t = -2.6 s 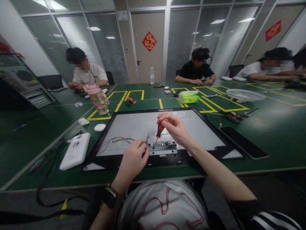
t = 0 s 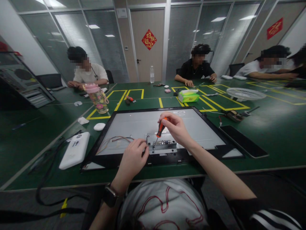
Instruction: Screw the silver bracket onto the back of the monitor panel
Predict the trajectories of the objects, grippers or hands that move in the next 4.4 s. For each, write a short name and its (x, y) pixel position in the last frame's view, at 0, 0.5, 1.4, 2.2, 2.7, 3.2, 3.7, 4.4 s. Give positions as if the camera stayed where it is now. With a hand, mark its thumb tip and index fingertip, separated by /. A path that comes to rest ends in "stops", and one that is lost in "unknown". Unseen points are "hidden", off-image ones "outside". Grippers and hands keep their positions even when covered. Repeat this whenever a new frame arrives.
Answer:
right hand: (162, 121)/(160, 120) (162, 124)/(160, 122) (162, 121)/(159, 121) (163, 122)/(156, 120) (162, 123)/(154, 116) (162, 124)/(157, 122) stops

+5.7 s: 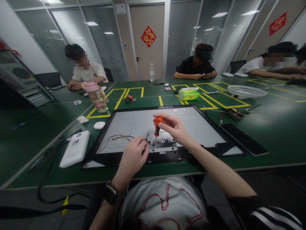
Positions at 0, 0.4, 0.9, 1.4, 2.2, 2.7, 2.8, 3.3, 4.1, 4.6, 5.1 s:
right hand: (158, 125)/(153, 117) (161, 123)/(158, 120) (161, 122)/(156, 119) (163, 123)/(157, 120) (164, 125)/(157, 129) (161, 123)/(158, 122) (163, 119)/(157, 119) (160, 122)/(156, 119) (161, 122)/(156, 118) (160, 122)/(155, 118) (162, 119)/(156, 117)

